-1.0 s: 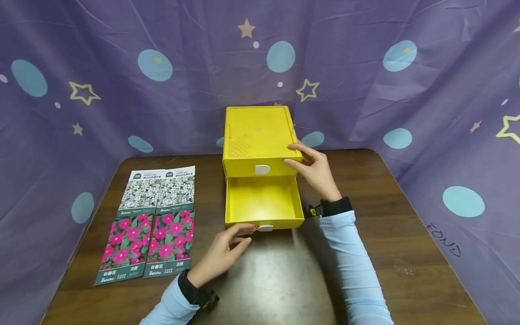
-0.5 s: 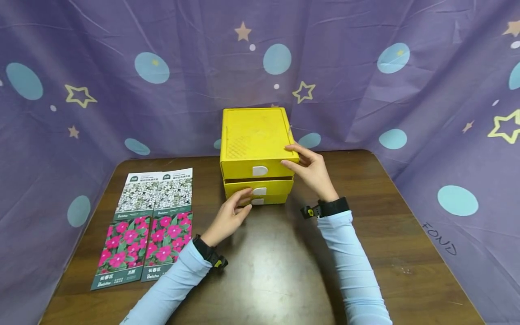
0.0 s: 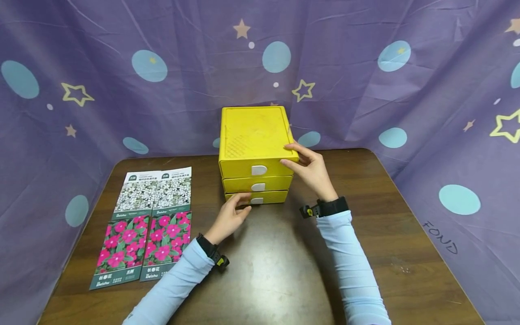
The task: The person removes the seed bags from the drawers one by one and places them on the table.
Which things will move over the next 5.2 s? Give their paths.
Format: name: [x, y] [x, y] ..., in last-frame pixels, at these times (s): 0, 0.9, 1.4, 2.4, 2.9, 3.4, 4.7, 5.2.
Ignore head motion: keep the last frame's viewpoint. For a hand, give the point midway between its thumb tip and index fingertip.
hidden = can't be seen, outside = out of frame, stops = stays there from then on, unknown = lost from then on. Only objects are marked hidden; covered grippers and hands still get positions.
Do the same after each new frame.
yellow plastic drawer: [258, 198] [259, 209] [261, 223] stops
sunflower seed packet: hidden [264, 211] [264, 211] [270, 218] [271, 216] [244, 223] [240, 234] [194, 248]
left hand: [255, 201] [260, 232] [263, 260] [256, 216] [260, 216] [232, 228] [226, 238] [181, 253]

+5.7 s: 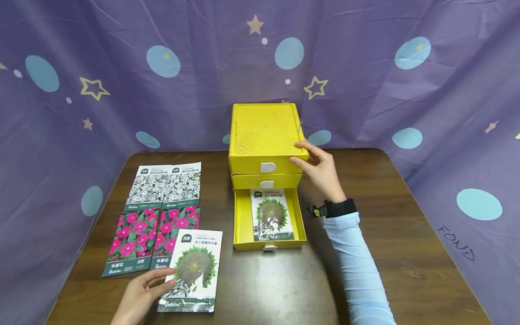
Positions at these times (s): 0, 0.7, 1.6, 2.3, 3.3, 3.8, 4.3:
sunflower seed packet: [193, 270] [215, 289] [212, 295] stops
sunflower seed packet: [271, 215] [271, 215] [271, 215] [271, 215] [273, 212] [273, 208] [270, 248]
left hand: [181, 277] [205, 302] [201, 310] [203, 307] [270, 209] [263, 207] [259, 244]

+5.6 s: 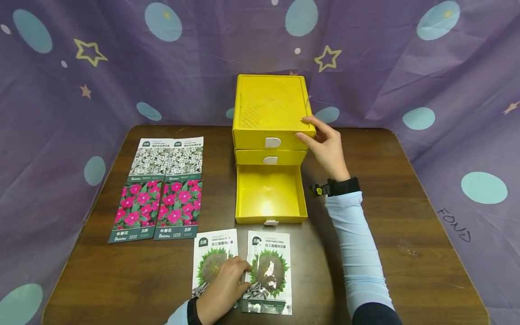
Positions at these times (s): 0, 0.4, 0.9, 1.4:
left hand: [257, 282] [277, 305] [274, 288] [271, 229]

